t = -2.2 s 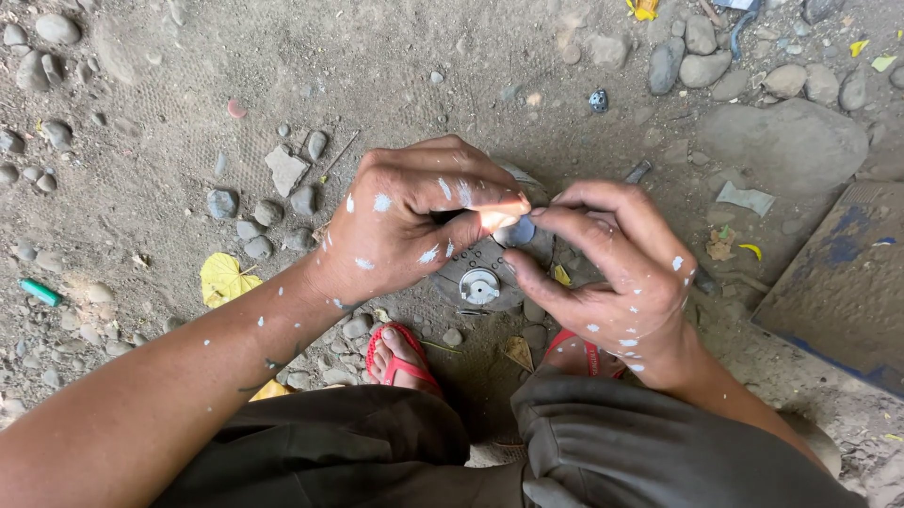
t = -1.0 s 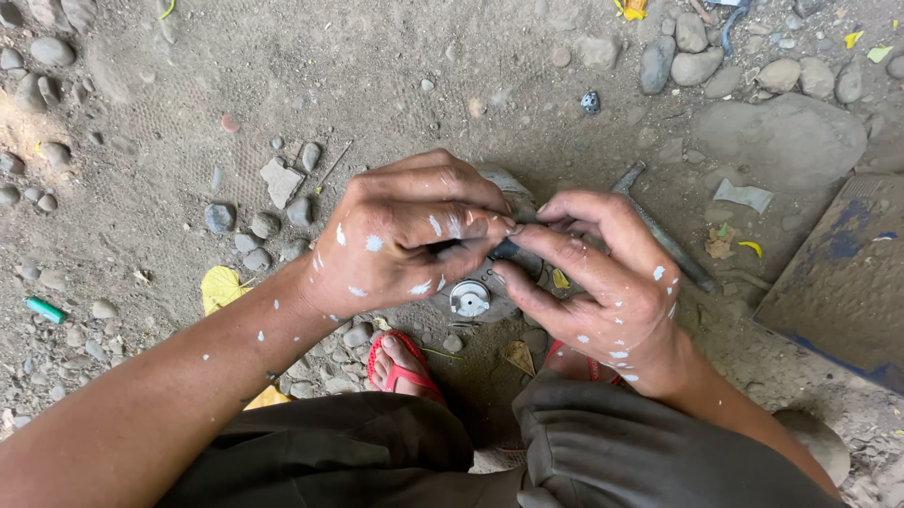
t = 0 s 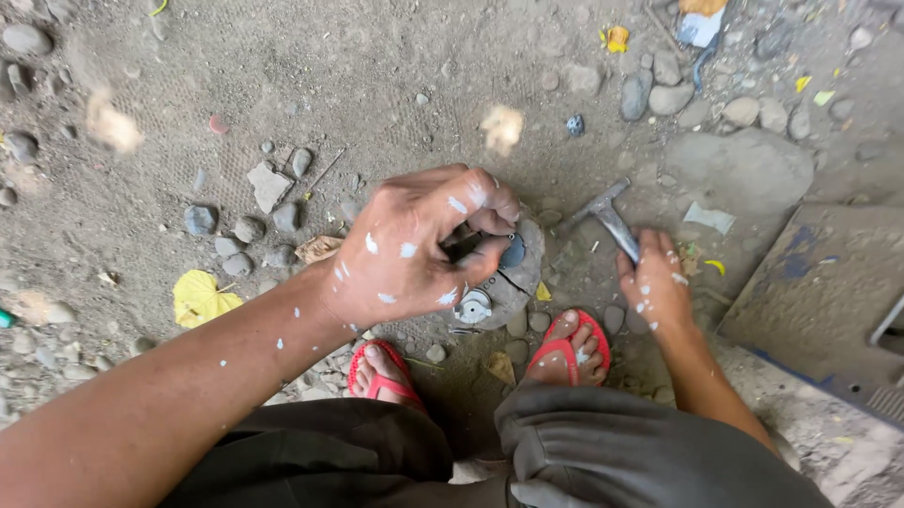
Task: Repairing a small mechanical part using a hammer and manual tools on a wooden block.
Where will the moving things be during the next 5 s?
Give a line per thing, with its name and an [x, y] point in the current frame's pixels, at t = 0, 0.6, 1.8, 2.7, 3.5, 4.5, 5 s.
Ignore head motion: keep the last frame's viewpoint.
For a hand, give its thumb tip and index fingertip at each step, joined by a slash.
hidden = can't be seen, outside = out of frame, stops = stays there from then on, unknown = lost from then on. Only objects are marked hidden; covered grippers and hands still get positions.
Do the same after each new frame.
T-shaped metal hammer: [613, 222] [665, 296] [676, 291] [618, 306] [690, 315] [692, 319] [698, 323]
left hand: [494, 244]/[499, 219] [489, 248]/[495, 203] [500, 238]/[510, 222] [494, 248]/[531, 169] [491, 242]/[523, 175] [503, 246]/[534, 203] [498, 247]/[515, 183]
right hand: [627, 257]/[637, 236] [655, 321]/[658, 244] [647, 322]/[652, 269] [629, 326]/[626, 256] [635, 315]/[645, 249] [643, 338]/[652, 275] [638, 319]/[652, 239]

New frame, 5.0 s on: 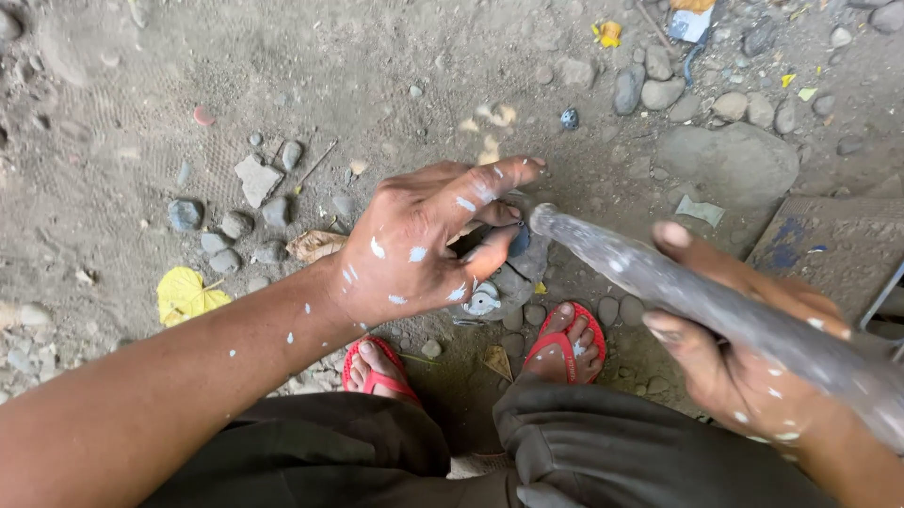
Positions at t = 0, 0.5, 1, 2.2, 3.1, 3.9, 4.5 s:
T-shaped metal hammer: [713, 308] [671, 274] [771, 274] [710, 250] [664, 238] [681, 274] [681, 274]
left hand: [508, 236]/[530, 169] [506, 237]/[536, 174] [487, 237]/[523, 183] [519, 242]/[533, 209] [504, 234]/[518, 213] [517, 245]/[519, 234] [503, 234]/[507, 219]
right hand: [646, 307]/[662, 226] [642, 302]/[643, 238] [794, 269]/[791, 228] [686, 305]/[693, 245] [652, 286]/[668, 224] [539, 260]/[553, 224] [532, 260]/[534, 226]

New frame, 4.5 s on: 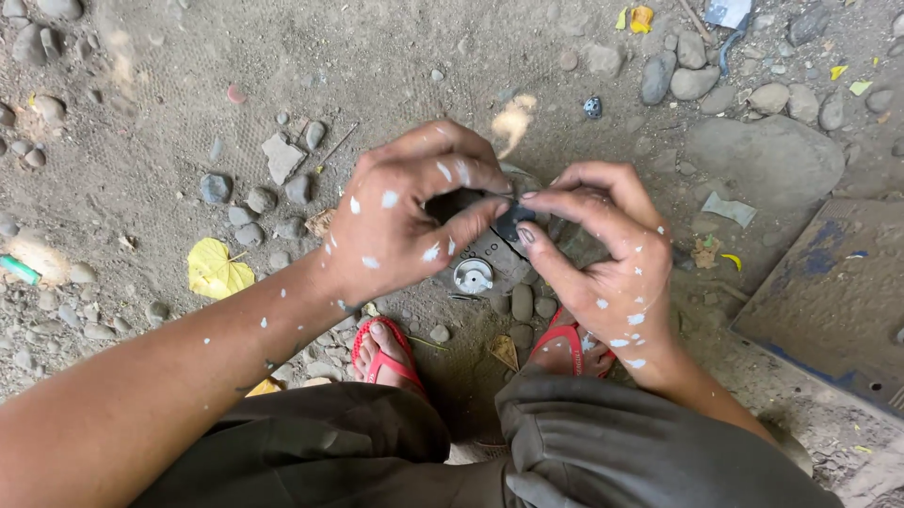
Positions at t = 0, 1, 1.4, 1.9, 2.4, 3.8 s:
small thin metal pin: [508, 198] [512, 195] [513, 195] [505, 200] [495, 201] [470, 240]
left hand: [497, 208]/[501, 192] [497, 222]/[500, 207] [490, 215]/[490, 201] [487, 217]/[481, 200] [484, 217]/[476, 204] [432, 255]/[474, 231]
right hand: [529, 238]/[531, 203] [561, 215]/[541, 203] [556, 222]/[524, 196] [551, 213]/[547, 199] [527, 260]/[550, 214] [550, 219]/[548, 187]

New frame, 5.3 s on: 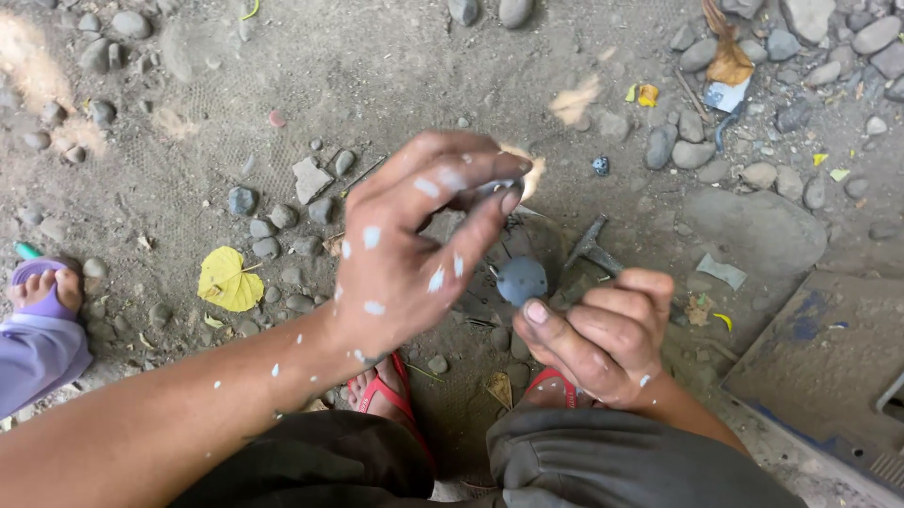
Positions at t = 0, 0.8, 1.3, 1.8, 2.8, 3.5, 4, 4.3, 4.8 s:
black rubber disc: [521, 281] [559, 300] [623, 270] [599, 277] [592, 216] [583, 199] [576, 202] [568, 202] [574, 207]
round silver metal part: [506, 186] [544, 208] [557, 201] [565, 177] [565, 193] [560, 192] [557, 191] hidden hidden
left hand: [511, 207]/[516, 166] [551, 241]/[547, 192] [560, 239]/[556, 177] [523, 169]/[568, 159] [530, 184]/[561, 174] [562, 233]/[588, 177] [548, 227]/[572, 176] [545, 230]/[576, 186] [549, 237]/[571, 202]
right hand: [525, 300]/[533, 310] [546, 321]/[574, 343] [628, 299]/[655, 297] [608, 306]/[642, 306] [625, 222]/[633, 196] [612, 211]/[629, 193] [573, 232]/[607, 178] [592, 211]/[602, 185] [598, 211]/[611, 195]

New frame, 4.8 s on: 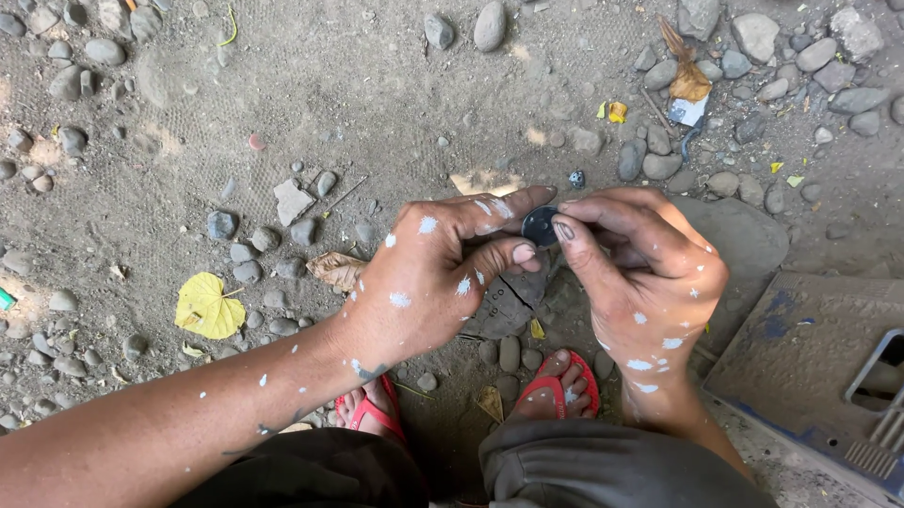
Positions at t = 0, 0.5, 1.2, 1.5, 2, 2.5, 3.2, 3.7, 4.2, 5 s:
black rubber disc: [542, 226] [539, 231] [545, 237] [545, 237] [548, 236] stops
left hand: [520, 257]/[539, 222] [513, 257]/[555, 223] [517, 260]/[558, 222] [518, 264]/[556, 225] [525, 263]/[560, 223] [520, 264]/[554, 218] [530, 265]/[550, 229] [531, 268]/[551, 230] [533, 273]/[554, 234] [525, 257]/[546, 208]
right hand: [566, 229]/[576, 214] [569, 233]/[571, 213] [571, 238]/[573, 219] [576, 238]/[574, 214] [579, 238]/[578, 216] [578, 238]/[578, 216] [580, 235]/[580, 214] [581, 243]/[582, 221] [584, 241]/[582, 223] [557, 262]/[572, 248]

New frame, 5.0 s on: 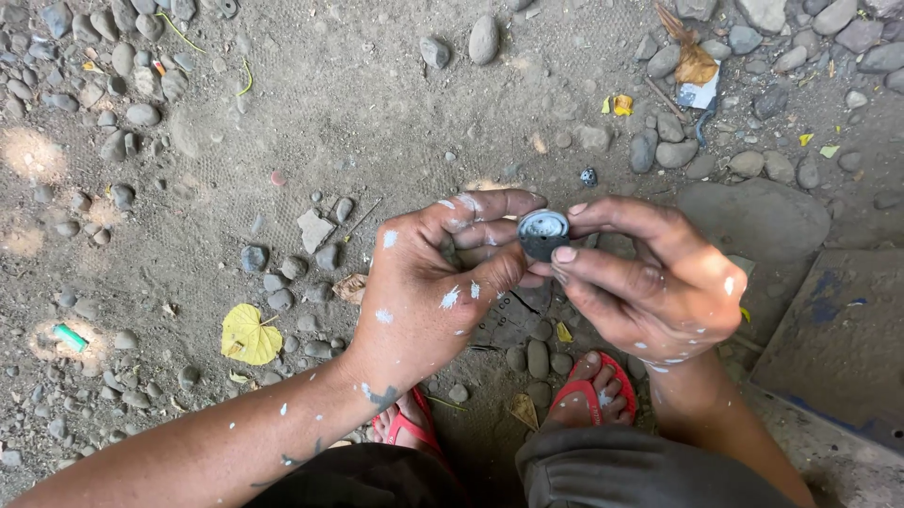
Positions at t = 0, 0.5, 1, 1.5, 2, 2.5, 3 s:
black rubber disc: [542, 246] [537, 247] [539, 233] [534, 231] [529, 227] [457, 164] [541, 172]
round silver metal part: [542, 226] [541, 223] [531, 219] [521, 220] hidden hidden hidden
left hand: [517, 264]/[532, 213] [513, 262]/[531, 206] [520, 258]/[536, 220] [515, 258]/[531, 223] [502, 246]/[518, 211] [448, 194]/[450, 157] [521, 204]/[518, 150]
right hand: [554, 265]/[564, 249] [547, 278]/[554, 259] [561, 235]/[574, 210] [562, 223]/[564, 211] [564, 220]/[564, 197] [502, 314]/[492, 301] [583, 216]/[607, 209]

